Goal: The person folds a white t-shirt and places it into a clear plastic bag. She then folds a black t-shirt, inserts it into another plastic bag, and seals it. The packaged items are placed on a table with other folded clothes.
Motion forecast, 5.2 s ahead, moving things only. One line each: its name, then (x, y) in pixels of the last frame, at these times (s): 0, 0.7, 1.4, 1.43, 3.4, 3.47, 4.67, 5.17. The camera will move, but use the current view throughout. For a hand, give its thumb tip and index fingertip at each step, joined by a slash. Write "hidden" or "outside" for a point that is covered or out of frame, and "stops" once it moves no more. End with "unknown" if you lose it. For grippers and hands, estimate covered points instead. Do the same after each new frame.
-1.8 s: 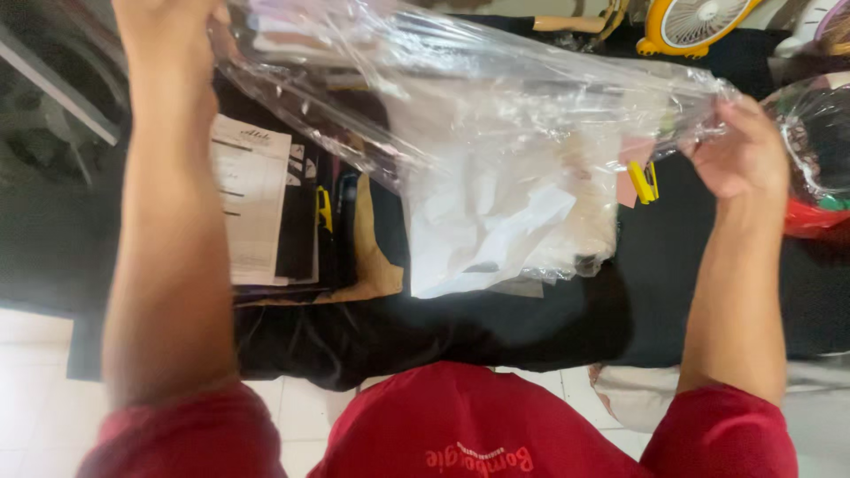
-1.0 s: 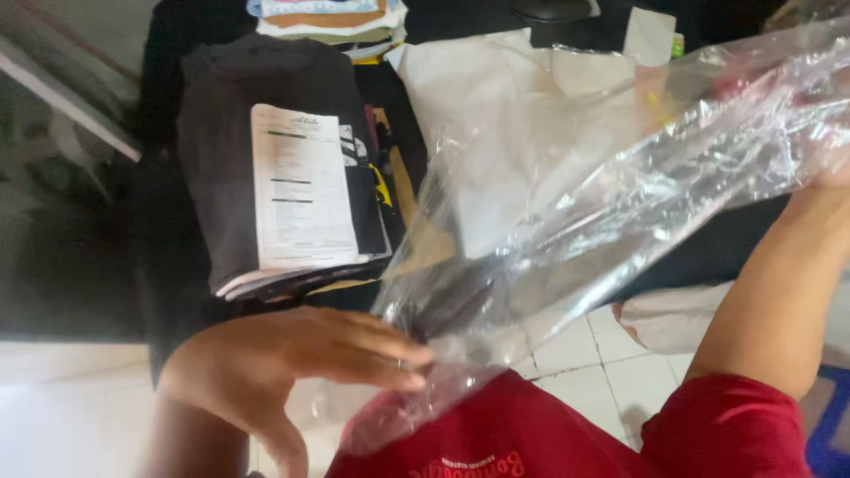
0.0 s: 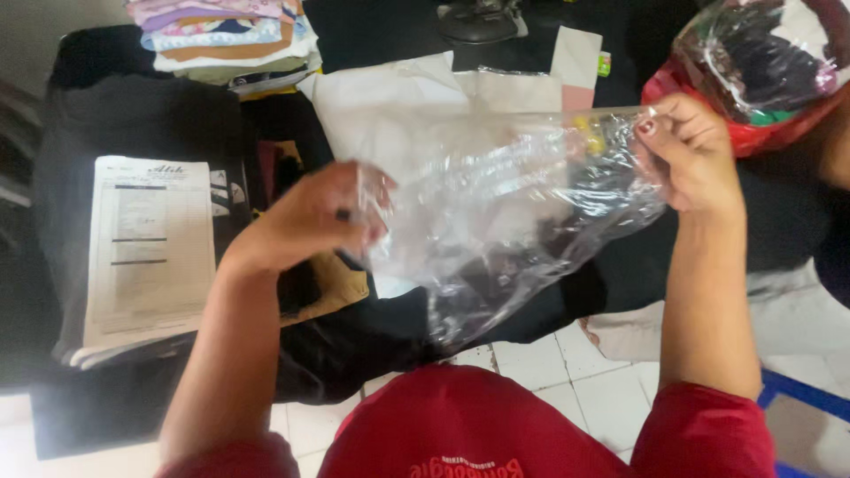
clear plastic bag: (511, 206) (315, 285) (283, 290) (282, 291) (483, 57) (508, 31) (460, 172) (466, 194)
left hand: (370, 237)/(387, 192) outside/(30, 328) (142, 216)/(144, 217) (134, 213)/(134, 214) outside outside (332, 148)/(332, 147) (383, 171)/(358, 150)
right hand: (646, 131)/(644, 126) (494, 122)/(480, 119) (324, 189)/(321, 198) (329, 184)/(325, 193) unknown

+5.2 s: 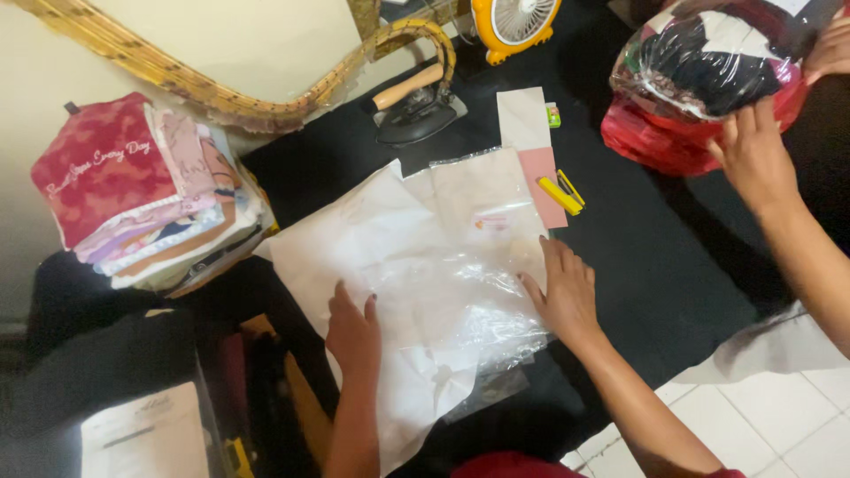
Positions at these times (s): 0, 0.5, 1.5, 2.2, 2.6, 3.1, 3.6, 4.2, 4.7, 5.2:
clear plastic bag: (458, 299) (456, 319) (597, 358) (496, 372) (420, 337) (409, 326) (428, 340) (439, 330) (425, 317) (397, 372)
white plastic carrier bag: (372, 292) (372, 292) (366, 297) (363, 269) (349, 277) (360, 272) (362, 278) (352, 271) (360, 274) (349, 321)
left hand: (372, 298)/(342, 285) (445, 356)/(432, 299) (404, 371)/(403, 338) (354, 304)/(360, 277) (360, 279)/(367, 248) (348, 281)/(353, 251) (383, 284)/(383, 253) (406, 303)/(409, 275) (393, 279)/(385, 249) (366, 274)/(380, 255)
right hand: (519, 282)/(537, 243) (503, 330)/(475, 288) (608, 350)/(607, 312) (496, 396)/(499, 382) (428, 341)/(414, 306) (383, 326)/(374, 277) (500, 390)/(481, 377) (427, 347)/(404, 316) (435, 289)/(423, 279) (430, 404)/(411, 405)

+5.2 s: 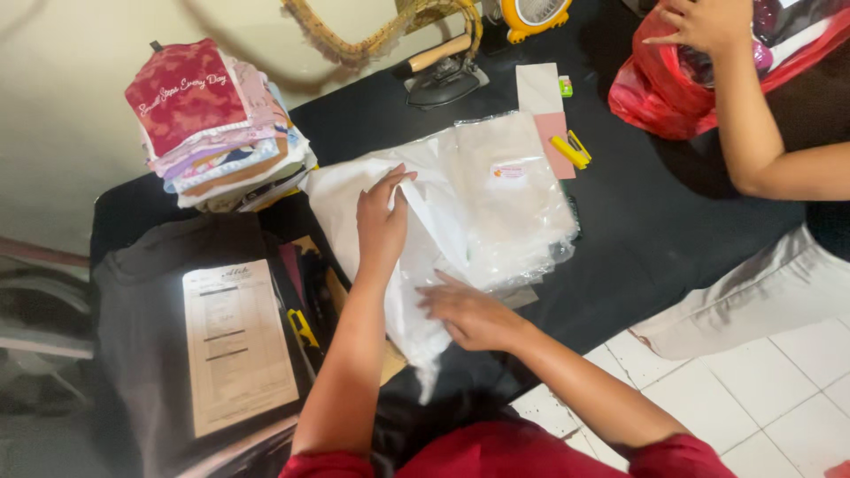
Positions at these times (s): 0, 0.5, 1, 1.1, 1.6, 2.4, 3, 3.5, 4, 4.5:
white plastic carrier bag: (385, 232) (380, 223) (388, 238) (388, 236) (390, 237) (377, 241) (349, 226) (358, 223) (358, 215) (366, 227)
left hand: (402, 193)/(414, 178) (388, 245)/(395, 213) (452, 354)/(431, 306) (458, 352)/(435, 307) (470, 365)/(445, 325) (435, 369)/(415, 325) (403, 295)/(382, 279) (407, 277)/(385, 275) (398, 273)/(375, 249) (505, 309)/(469, 250)
right hand: (450, 315)/(434, 312) (467, 288)/(472, 255) (478, 341)/(484, 312) (478, 343)/(482, 312) (484, 362)/(490, 328) (481, 355)/(488, 332) (531, 279)/(528, 248) (534, 277)/(536, 248) (573, 227)/(568, 222) (573, 293)/(585, 264)

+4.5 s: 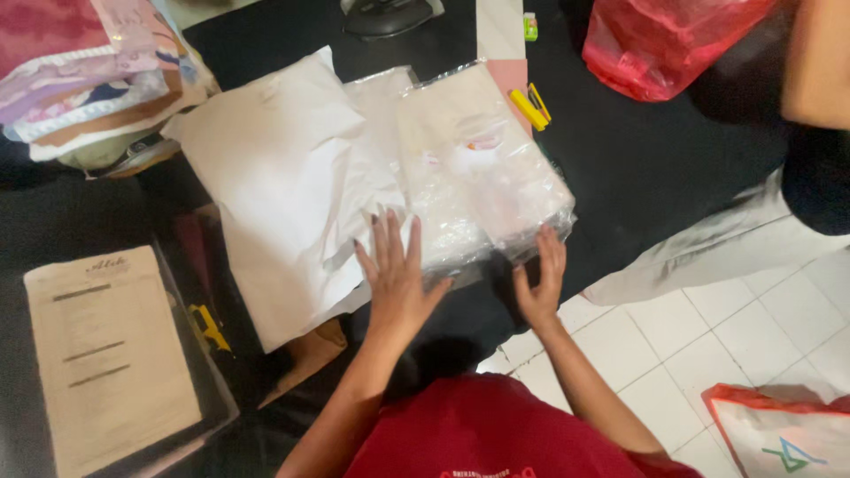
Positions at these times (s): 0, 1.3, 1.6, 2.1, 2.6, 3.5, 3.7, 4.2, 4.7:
stack of clear plastic bag packs: (471, 173) (462, 169) (460, 160) (466, 171) stops
clear plastic bag: hidden hidden hidden (440, 276) (442, 283) (487, 340) (481, 352) (469, 371) (456, 375)
left hand: (448, 280)/(410, 216) (409, 283)/(404, 253) (399, 278)/(400, 261) (417, 297)/(417, 258) (423, 263)/(425, 240) (413, 276)/(427, 252) (426, 318)/(429, 276) (443, 365)/(462, 341) (433, 368)/(448, 348)
right hand: (518, 262)/(533, 233) (444, 248)/(438, 217) (461, 237)/(449, 206) (445, 278)/(441, 266) (454, 307)/(453, 303) (519, 351)/(496, 348) (538, 291)/(529, 268) (468, 305)/(454, 269) (478, 298)/(470, 253)

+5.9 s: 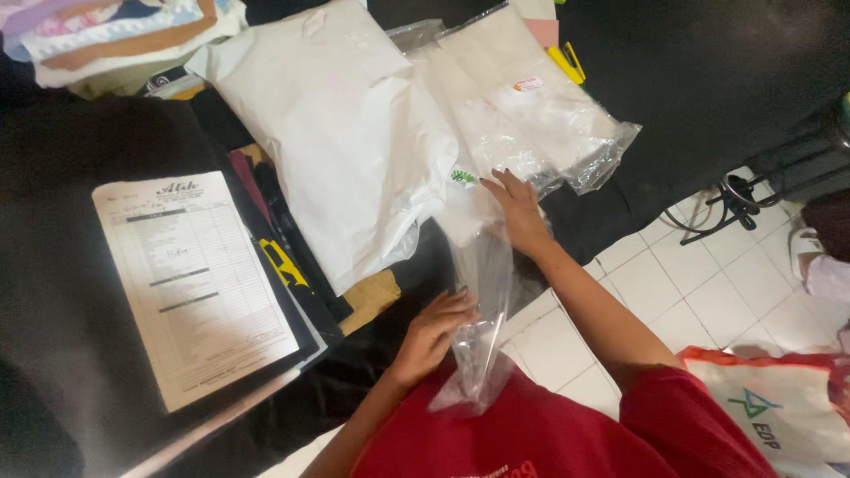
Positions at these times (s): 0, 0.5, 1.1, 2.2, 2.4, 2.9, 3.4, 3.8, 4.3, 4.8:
white plastic carrier bag: (332, 139) (332, 139) (332, 139) (332, 139) (332, 139) (332, 139) (332, 139) (334, 118) (321, 65) (335, 60)
stack of clear plastic bag packs: (505, 119) (505, 119) (483, 125) (446, 147) (431, 154) (477, 165) (494, 170) (577, 132) (506, 153) (470, 224)
clear plastic bag: (478, 319) (452, 360) (427, 295) stops
left hand: (455, 327)/(476, 313) (372, 377)/(382, 361) (441, 237)/(422, 216) (385, 184)/(385, 221) (399, 190)/(388, 217) (469, 223)/(462, 210) (451, 248)/(415, 247) (365, 168)/(348, 118) (401, 30)/(411, 15) (378, 83)/(366, 72)
right hand: (481, 229)/(474, 177) (470, 232)/(466, 173) (531, 143)/(555, 104) (456, 143)/(436, 132) (439, 155)/(429, 125) (480, 148)/(465, 162) (511, 158)/(496, 164) (630, 135)/(615, 113) (529, 152)/(507, 138) (490, 219)/(466, 203)

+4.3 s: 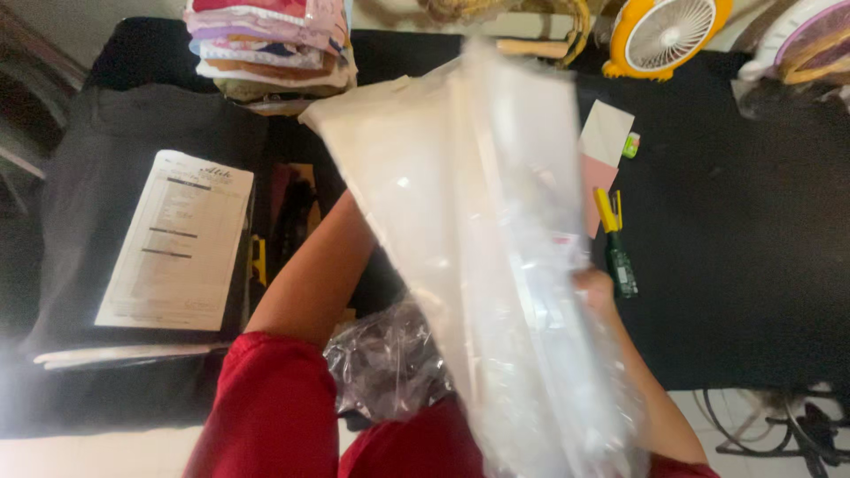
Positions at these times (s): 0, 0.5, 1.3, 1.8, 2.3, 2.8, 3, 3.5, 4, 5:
white plastic carrier bag: (379, 139) (403, 139) (398, 107) (399, 109) (408, 116) (408, 116) (408, 116) (416, 113) (479, 126) (447, 166)
stack of clear plastic bag packs: (518, 266) (464, 314) (483, 274) (498, 283) (493, 293) (502, 309) (510, 325) (525, 286) (507, 306) (507, 295)
left hand: (455, 137)/(471, 129) (435, 167)/(430, 156) (395, 178)/(389, 176) (395, 190)/(362, 168) (450, 242)/(429, 242) (479, 245)/(447, 235) (513, 255)/(498, 253) (457, 182)/(455, 140) (505, 253)/(528, 219) (453, 244)/(444, 225)
right hand: (537, 273)/(528, 254) (485, 317)/(476, 294) (513, 273)/(490, 275) (522, 288)/(517, 267) (471, 238)/(491, 198) (477, 291)/(497, 243) (472, 318)/(501, 257) (504, 270)/(515, 226) (458, 221)/(462, 209) (523, 244)/(521, 200)

